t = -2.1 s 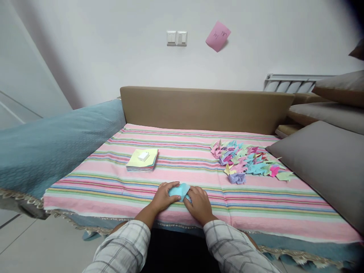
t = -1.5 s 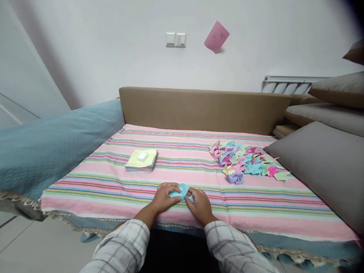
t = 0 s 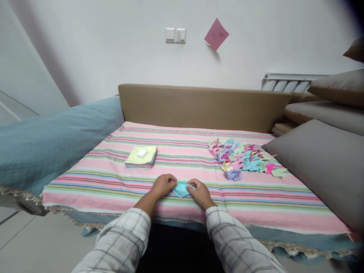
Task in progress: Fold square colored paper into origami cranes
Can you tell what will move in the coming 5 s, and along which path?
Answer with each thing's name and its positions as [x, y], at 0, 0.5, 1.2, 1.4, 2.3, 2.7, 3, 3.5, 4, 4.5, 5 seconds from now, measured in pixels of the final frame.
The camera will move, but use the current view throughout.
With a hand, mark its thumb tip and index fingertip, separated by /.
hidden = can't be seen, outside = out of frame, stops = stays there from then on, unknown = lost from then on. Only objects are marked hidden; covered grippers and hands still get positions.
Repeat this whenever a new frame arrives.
left hand: [175, 184]/[176, 182] [172, 187]/[174, 186] [185, 198]/[183, 195] [185, 197]/[183, 196] [187, 192]/[184, 193] [185, 197]/[183, 193] [184, 199]/[183, 195] [186, 194]/[183, 195] stops
right hand: [188, 187]/[187, 185] [187, 186]/[187, 185] [188, 186]/[187, 184] [191, 187]/[189, 184] [194, 194]/[190, 190] [192, 191]/[190, 193] [191, 192]/[190, 193] [193, 188]/[193, 188] stops

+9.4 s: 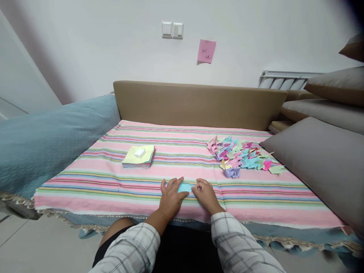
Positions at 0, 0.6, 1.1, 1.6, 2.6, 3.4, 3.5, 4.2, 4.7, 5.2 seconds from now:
light blue origami paper: [185, 188] [186, 189] [183, 190] [181, 190] [177, 192] [181, 190] [181, 191] [182, 189] [183, 187] [186, 188]
left hand: [185, 195]/[189, 195] [185, 195]/[188, 196] [175, 189]/[175, 190] [174, 192]/[172, 192] [165, 189]/[165, 190] [174, 209]/[184, 197] [175, 209]/[184, 197] [179, 209]/[187, 198] [181, 193]/[184, 193] [184, 205]/[186, 196]
right hand: [194, 188]/[194, 190] [198, 194]/[192, 191] [189, 200]/[184, 194] [182, 204]/[180, 195] [178, 207]/[177, 195] [183, 205]/[181, 197] [184, 204]/[182, 197] [195, 191]/[193, 182] [197, 197]/[189, 190] [192, 191]/[189, 192]

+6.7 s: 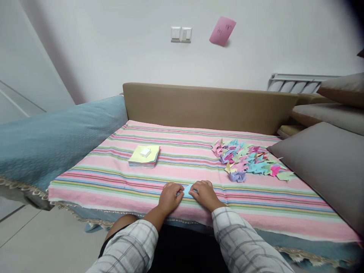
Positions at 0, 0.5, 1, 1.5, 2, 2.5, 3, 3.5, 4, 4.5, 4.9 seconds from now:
left hand: [182, 193]/[184, 192] [176, 196]/[182, 194] [175, 203]/[185, 197] [176, 201]/[182, 198] [187, 215]/[192, 198] [184, 199]/[184, 192] [184, 197]/[185, 197] [183, 202]/[187, 198] [186, 208]/[188, 199] [184, 202]/[187, 199] [191, 209]/[195, 197]

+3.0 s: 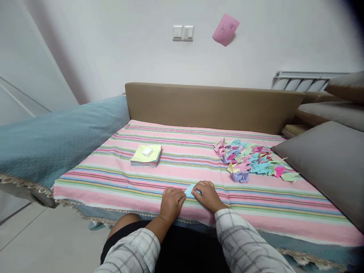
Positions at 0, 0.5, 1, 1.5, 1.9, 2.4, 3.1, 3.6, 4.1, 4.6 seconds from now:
light blue origami paper: [189, 192] [189, 192] [188, 192] [189, 192] [193, 190] [195, 189] [196, 189] stops
left hand: [186, 196]/[187, 197] [185, 201]/[188, 198] [188, 208]/[190, 198] [186, 202]/[189, 199] [192, 209]/[197, 197] [192, 208]/[198, 194] [194, 208]/[199, 195] stops
right hand: [193, 191]/[193, 193] [193, 192]/[193, 193] [193, 192]/[193, 193] [193, 192]/[193, 193] [197, 187]/[198, 189] [200, 188]/[201, 189] [201, 189]/[203, 189] [206, 184]/[206, 184] [205, 201]/[199, 193] [206, 194]/[205, 190]

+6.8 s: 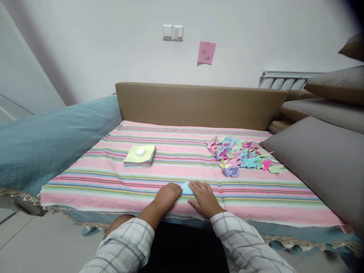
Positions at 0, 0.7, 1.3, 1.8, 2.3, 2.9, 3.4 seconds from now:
light blue origami paper: [186, 189] [190, 185] [190, 184] stops
left hand: [181, 193]/[182, 194] [187, 198]/[189, 184] [190, 203]/[192, 185] [190, 203]/[192, 185] [188, 203]/[190, 181] [187, 203]/[190, 191] [187, 203]/[192, 191]
right hand: [189, 201]/[188, 185] [193, 182]/[193, 182] [185, 195]/[183, 183] [186, 194]/[186, 181] [189, 199]/[187, 189] [194, 192]/[192, 189] [198, 190]/[198, 187]

